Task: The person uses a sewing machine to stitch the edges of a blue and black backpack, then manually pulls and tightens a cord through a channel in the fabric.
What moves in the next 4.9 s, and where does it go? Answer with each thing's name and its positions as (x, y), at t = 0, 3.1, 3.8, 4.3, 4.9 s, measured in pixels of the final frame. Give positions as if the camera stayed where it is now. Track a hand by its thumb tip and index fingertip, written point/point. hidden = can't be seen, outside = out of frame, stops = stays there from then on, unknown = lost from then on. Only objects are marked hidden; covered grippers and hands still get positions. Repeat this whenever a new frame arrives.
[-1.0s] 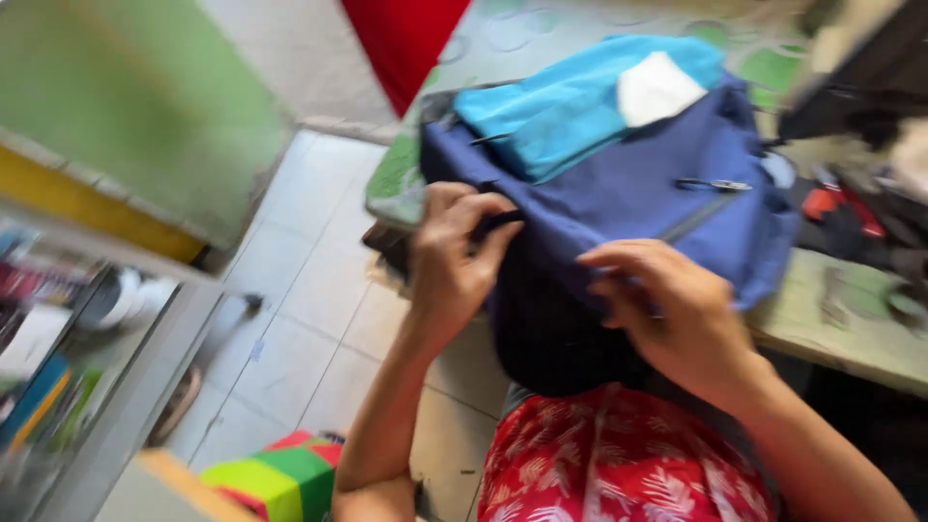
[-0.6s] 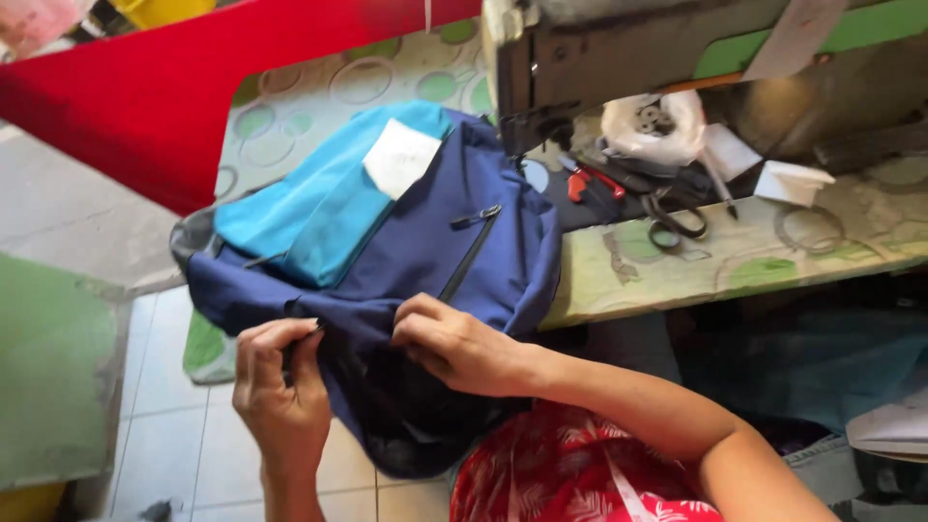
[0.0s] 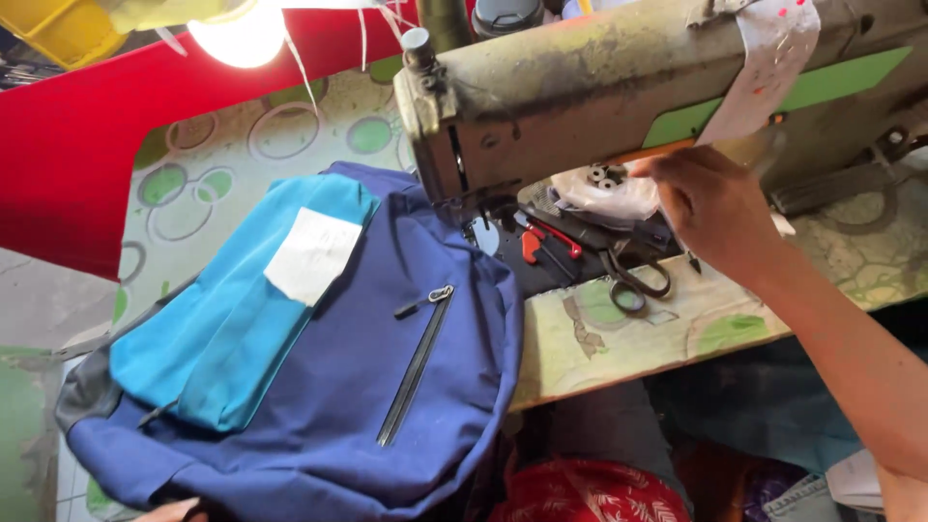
blue and turquoise backpack: (307, 348) (304, 356) (239, 430) (320, 361) (301, 354)
left hand: (143, 517)/(106, 521) (200, 504)/(184, 502) (126, 442)/(124, 441) (298, 353)/(280, 338) (280, 385)/(249, 359)
right hand: (663, 177)/(635, 177) (637, 173)/(646, 182) (470, 391)/(448, 386) (390, 413)/(376, 419) (295, 364)/(304, 360)

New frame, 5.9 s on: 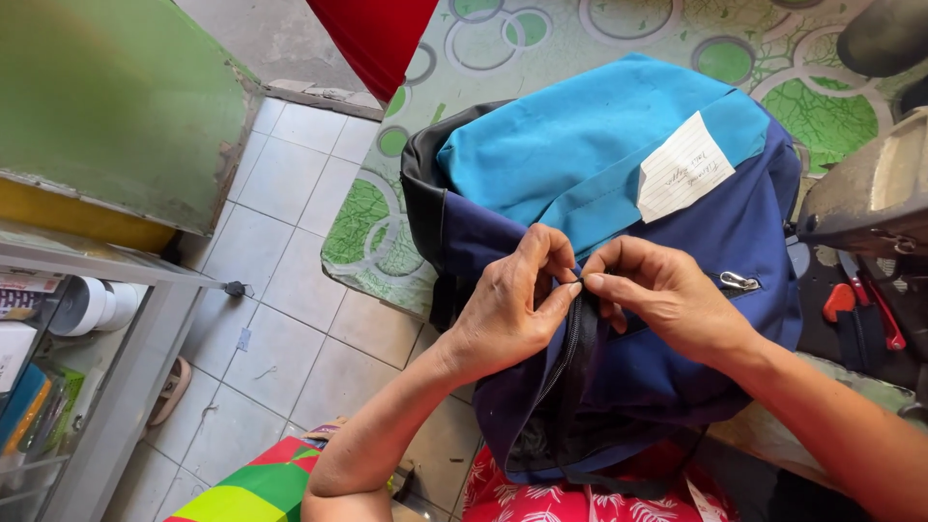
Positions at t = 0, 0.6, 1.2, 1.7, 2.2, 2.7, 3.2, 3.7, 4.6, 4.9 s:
small black zipper slider: (580, 280) (583, 284) (600, 299) (634, 285) (642, 287) (639, 291) (633, 282) (605, 280) (597, 284) (595, 287)
left hand: (573, 288)/(568, 268) (577, 291)/(569, 285) (585, 309)/(568, 277) (598, 323)/(588, 278) (595, 321)/(589, 276) (600, 319)/(592, 276) (594, 312)/(591, 269) (591, 300)/(579, 265) (588, 298)/(573, 259) (580, 304)/(563, 255)
right hand: (587, 286)/(586, 282) (587, 284)/(585, 281) (606, 291)/(601, 286) (642, 293)/(619, 271) (651, 290)/(637, 278) (650, 294)/(633, 277) (647, 283)/(634, 267) (620, 282)/(613, 265) (604, 292)/(600, 271) (604, 298)/(604, 274)

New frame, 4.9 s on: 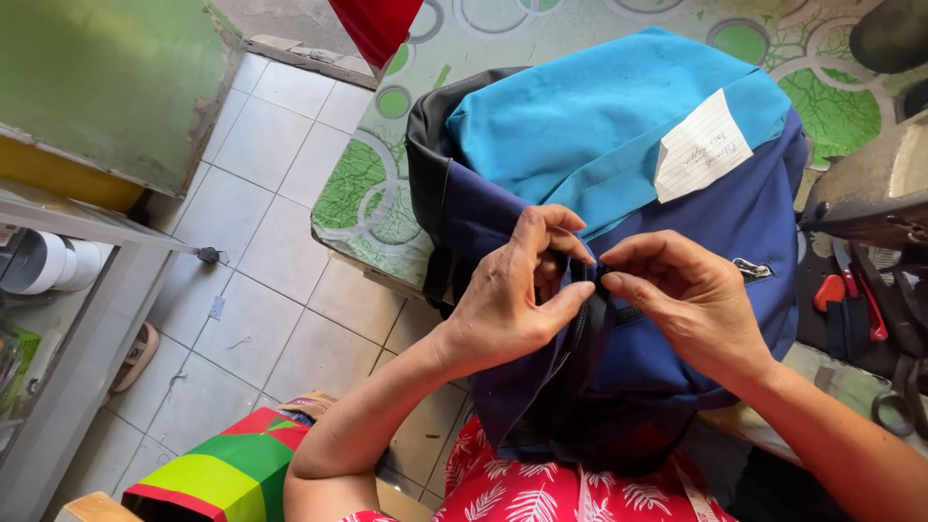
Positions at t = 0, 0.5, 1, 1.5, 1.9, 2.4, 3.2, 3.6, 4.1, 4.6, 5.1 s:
left hand: (589, 288)/(575, 235) (584, 273)/(562, 223) (581, 268)/(560, 222) (586, 271)/(579, 221) (583, 273)/(584, 229) (584, 273)/(587, 231) (581, 271)/(583, 232) (577, 270)/(581, 232) (577, 278)/(572, 241) (584, 308)/(540, 262) (581, 305)/(545, 277)
right hand: (609, 283)/(610, 258) (607, 271)/(605, 253) (613, 264)/(609, 249) (613, 267)/(611, 252) (614, 271)/(613, 260) (613, 269)/(608, 262) (614, 267)/(610, 261) (612, 268)/(602, 265) (604, 273)/(600, 268) (600, 275)/(592, 259) (610, 282)/(598, 274)

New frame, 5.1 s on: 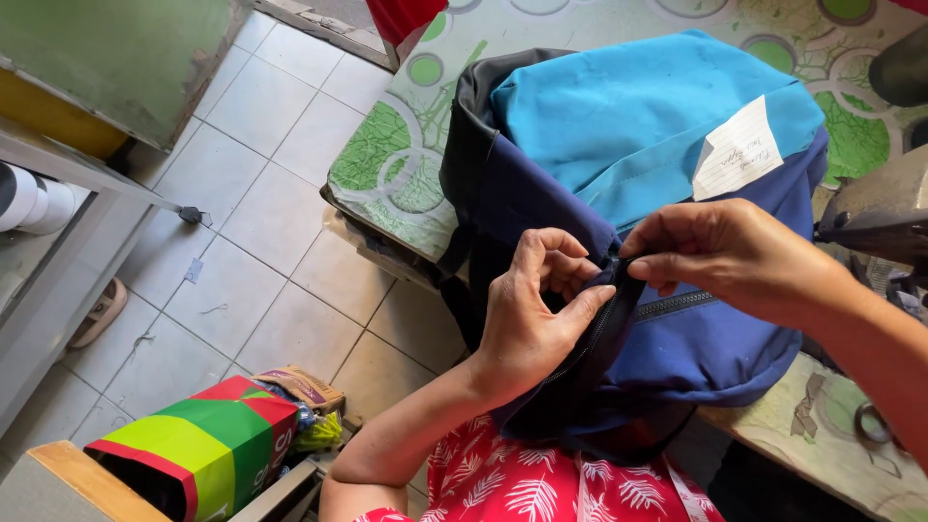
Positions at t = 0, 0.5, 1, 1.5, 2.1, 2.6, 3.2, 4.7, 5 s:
left hand: (610, 289)/(578, 258) (607, 285)/(616, 245) (613, 291)/(592, 263) (612, 291)/(580, 265) (613, 288)/(623, 257) (615, 279)/(614, 267) (613, 278)/(614, 271) stops

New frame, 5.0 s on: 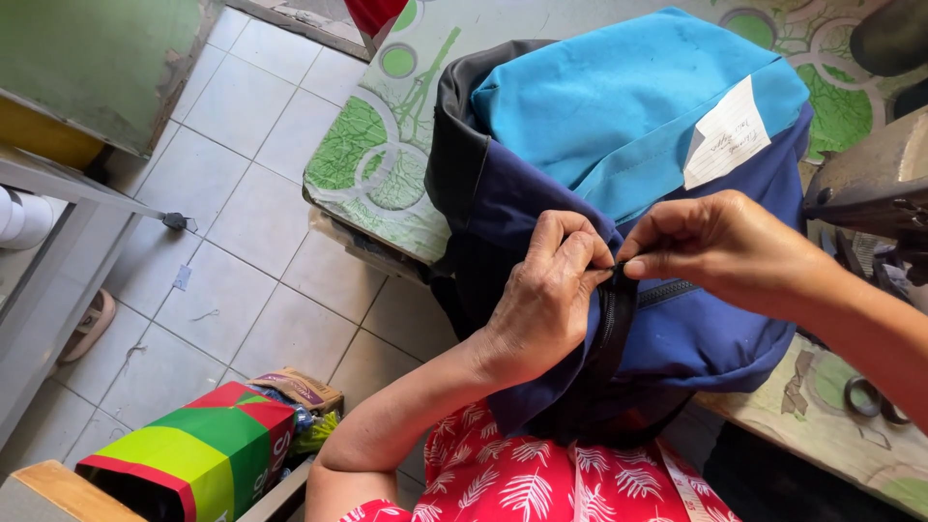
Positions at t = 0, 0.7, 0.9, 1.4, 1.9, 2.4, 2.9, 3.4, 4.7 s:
right hand: (628, 273)/(619, 267) (630, 274)/(635, 264) (629, 275)/(631, 253) (635, 274)/(630, 260) (630, 275)/(628, 261) (632, 265)/(636, 266) (644, 266)/(641, 265) (646, 271)/(639, 269) (624, 273)/(624, 272)

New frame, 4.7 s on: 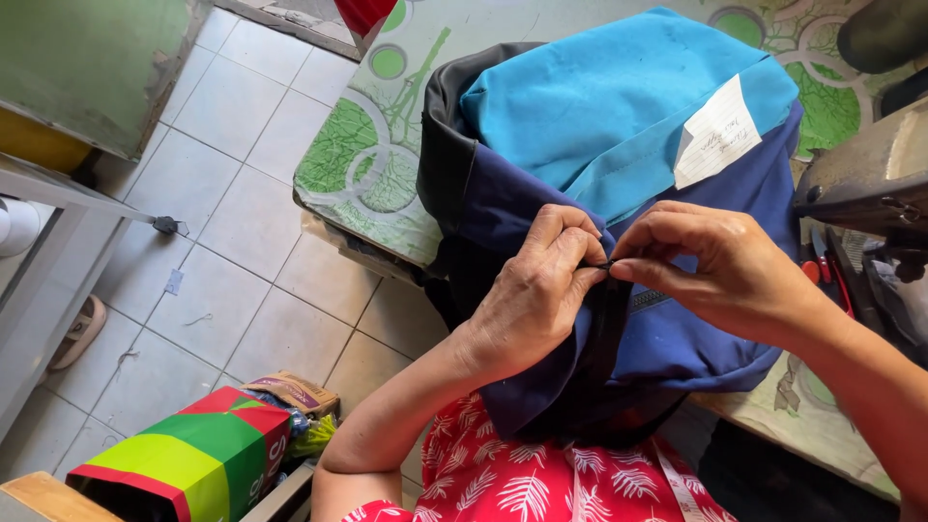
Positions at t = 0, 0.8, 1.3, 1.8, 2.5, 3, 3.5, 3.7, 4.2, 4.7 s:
small black zipper slider: (608, 267) (611, 267) (610, 267) (618, 263) (568, 280) (559, 280) (566, 274) (566, 278) (585, 277) (599, 273)
left hand: (596, 268)/(599, 261) (594, 266)/(598, 262) (598, 270)/(603, 258) (595, 268)/(600, 265) (569, 347)/(520, 299) (530, 320)/(532, 286) (542, 300)/(533, 265) (538, 300)/(537, 270) (538, 304)/(537, 268) (547, 307)/(550, 269)
right hand: (616, 272)/(616, 271) (617, 275)/(615, 268) (621, 270)/(618, 270) (628, 267)/(619, 269) (576, 284)/(573, 293) (571, 283)/(564, 282) (575, 275)/(567, 279) (577, 279)/(568, 282) (599, 274)/(587, 281) (611, 258)/(589, 257)

